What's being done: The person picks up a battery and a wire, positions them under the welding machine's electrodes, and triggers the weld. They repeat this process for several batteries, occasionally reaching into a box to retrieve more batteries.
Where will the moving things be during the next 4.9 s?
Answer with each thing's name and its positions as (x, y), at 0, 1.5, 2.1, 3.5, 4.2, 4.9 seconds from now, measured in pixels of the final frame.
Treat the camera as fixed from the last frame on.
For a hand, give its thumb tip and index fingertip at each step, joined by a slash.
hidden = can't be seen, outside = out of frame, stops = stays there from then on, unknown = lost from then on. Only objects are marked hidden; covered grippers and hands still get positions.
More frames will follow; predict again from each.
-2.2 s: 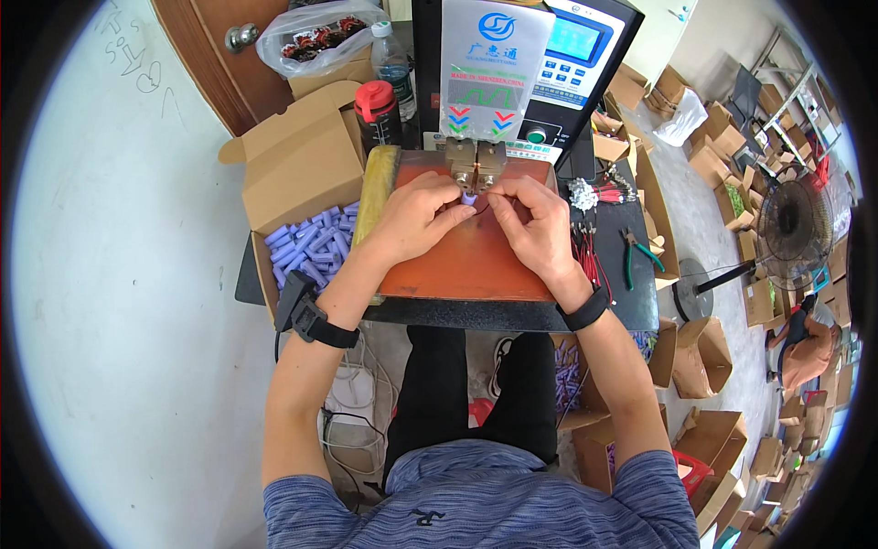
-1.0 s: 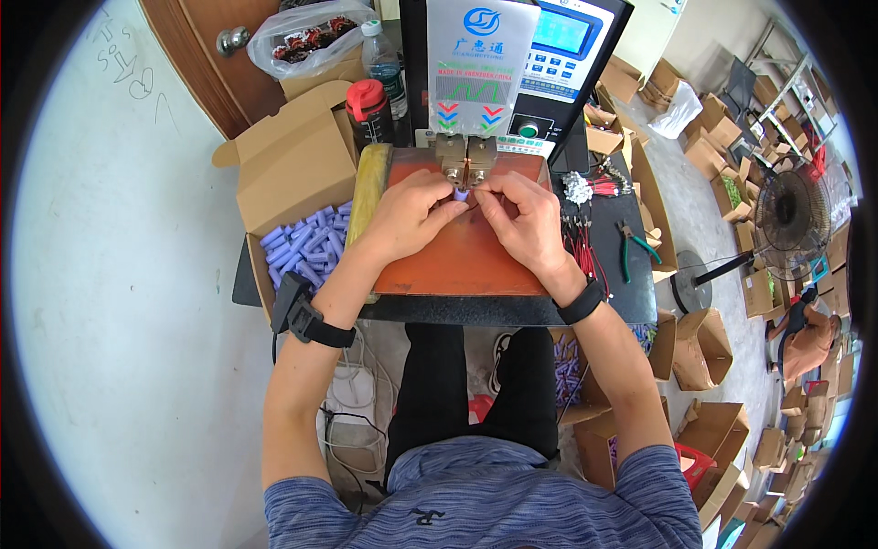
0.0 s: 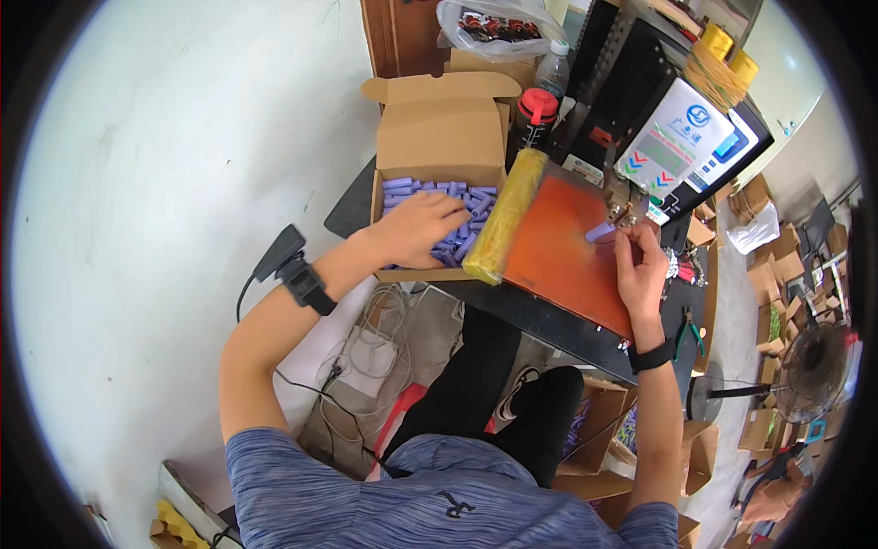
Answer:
left hand: (436, 260)/(465, 217) (453, 230)/(461, 208) (412, 246)/(453, 223) (439, 210)/(438, 189) (434, 188)/(432, 188) (448, 212)/(447, 198)

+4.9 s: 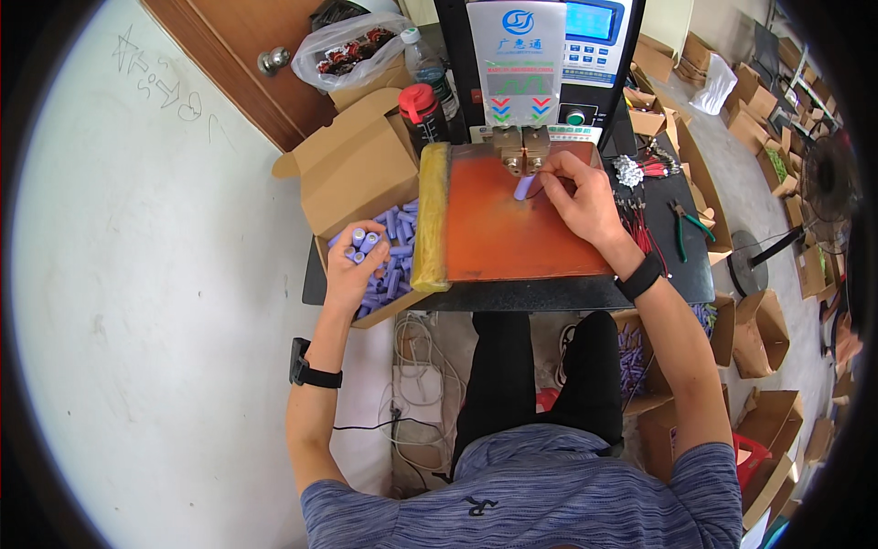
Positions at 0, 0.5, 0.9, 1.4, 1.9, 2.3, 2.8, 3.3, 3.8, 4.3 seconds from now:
purple battery: (524, 187) (524, 186) (523, 187) (524, 184) (524, 184) (518, 184) (567, 169) hidden hidden hidden
red and black wire lead: (538, 189) (537, 189) (536, 189) (539, 188) (535, 187) (533, 185) (578, 174) hidden hidden hidden
handful of purple batteries: (361, 244) (366, 256) (372, 256) (376, 232) (492, 196) (485, 186) (496, 193) stops
left hand: (384, 244)/(379, 231) (371, 239)/(378, 227) (364, 233)/(387, 233) (385, 217)/(394, 207) (516, 207)/(514, 186) (507, 190)/(497, 176) (513, 207)/(508, 188) (516, 206)/(511, 191) (516, 212)/(515, 192) (519, 212)/(515, 193)
right hand: (545, 177)/(545, 171) (545, 177)/(545, 171) (544, 177)/(546, 171) (545, 175)/(546, 170) (541, 178)/(541, 173) (543, 177)/(543, 171) (582, 170)/(583, 169) (690, 304)/(691, 294) (523, 214)/(528, 194) (542, 208)/(540, 193)

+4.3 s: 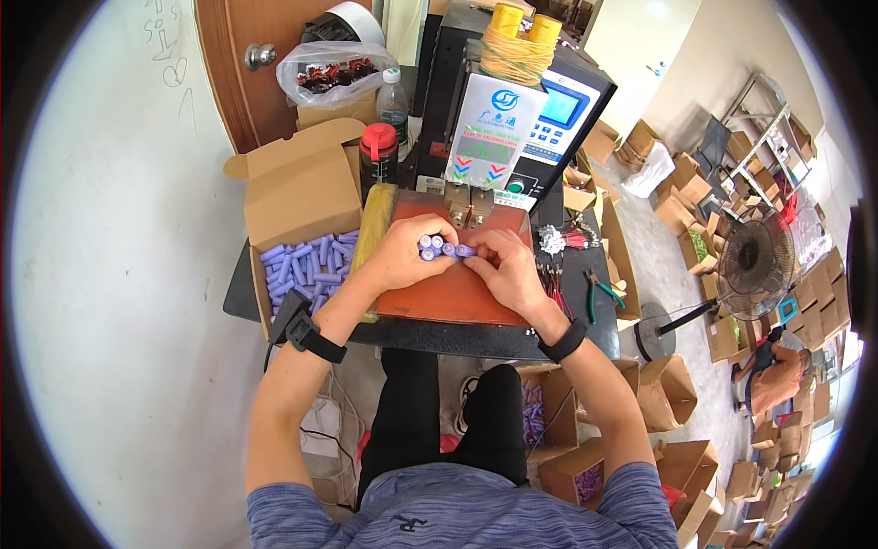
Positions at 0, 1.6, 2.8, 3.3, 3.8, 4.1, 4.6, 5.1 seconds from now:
red and black wire lead: hidden (588, 286) (475, 237) stops
right hand: (472, 262)/(473, 248) (587, 296)/(589, 294) (479, 237)/(480, 230) (477, 239)/(479, 235) (471, 240)/(472, 234) stops

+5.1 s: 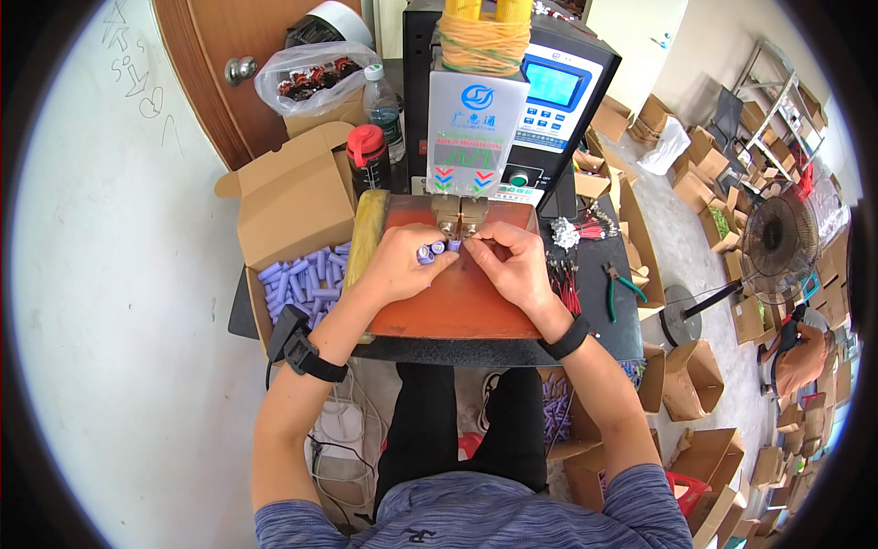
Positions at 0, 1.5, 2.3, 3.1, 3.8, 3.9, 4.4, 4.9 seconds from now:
purple battery: (454, 246) (452, 242) (456, 242) (565, 297) hidden hidden hidden hidden
red and black wire lead: (469, 242) (467, 245) (469, 245) (580, 296) hidden hidden hidden hidden
purple battery: hidden hidden hidden hidden (440, 260) (442, 264) (447, 254) (451, 246)
red and black wire lead: hidden hidden hidden hidden (575, 298) (574, 298) (596, 292) (590, 251)
left hand: (451, 256)/(451, 243) (455, 256)/(448, 242) (459, 253)/(456, 237) (450, 261)/(441, 240) (461, 272)/(441, 256) (462, 276)/(441, 257) (459, 274)/(448, 252) (455, 262)/(449, 244)
right hand: (470, 244)/(471, 238) (477, 242)/(480, 240) (474, 243)/(479, 242) (581, 291)/(582, 287) (578, 296)/(588, 297) (573, 294)/(583, 297) (596, 291)/(601, 292) (604, 258)/(598, 253)

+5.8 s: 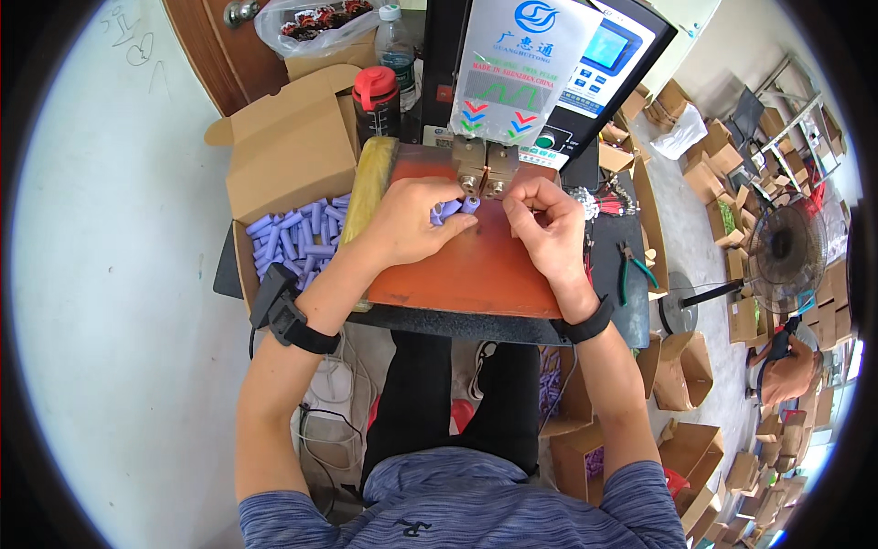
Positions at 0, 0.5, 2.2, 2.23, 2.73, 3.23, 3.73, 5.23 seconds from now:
red and black wire lead: (499, 200) (491, 202) (486, 209) (484, 211) (485, 206) (483, 204) (482, 204) hidden
right hand: (505, 205)/(507, 206) (497, 206)/(496, 203) (499, 199)/(500, 193) (498, 200)/(500, 195) (490, 203)/(492, 198) (486, 203)/(492, 199) (486, 207)/(493, 200) (615, 336)/(616, 332)

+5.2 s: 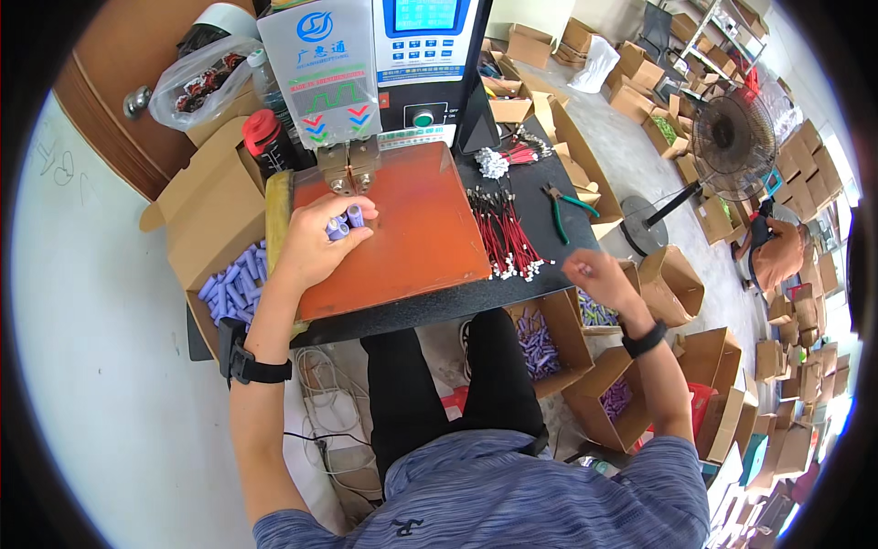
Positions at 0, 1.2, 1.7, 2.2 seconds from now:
purple battery: (355, 215) (370, 211) (370, 208) (376, 207)
red and black wire lead: hidden (532, 221) (541, 189) (406, 184)
right hand: (570, 277)/(570, 272) (549, 234)/(541, 223) (547, 193)/(540, 186) (411, 180)/(411, 185)

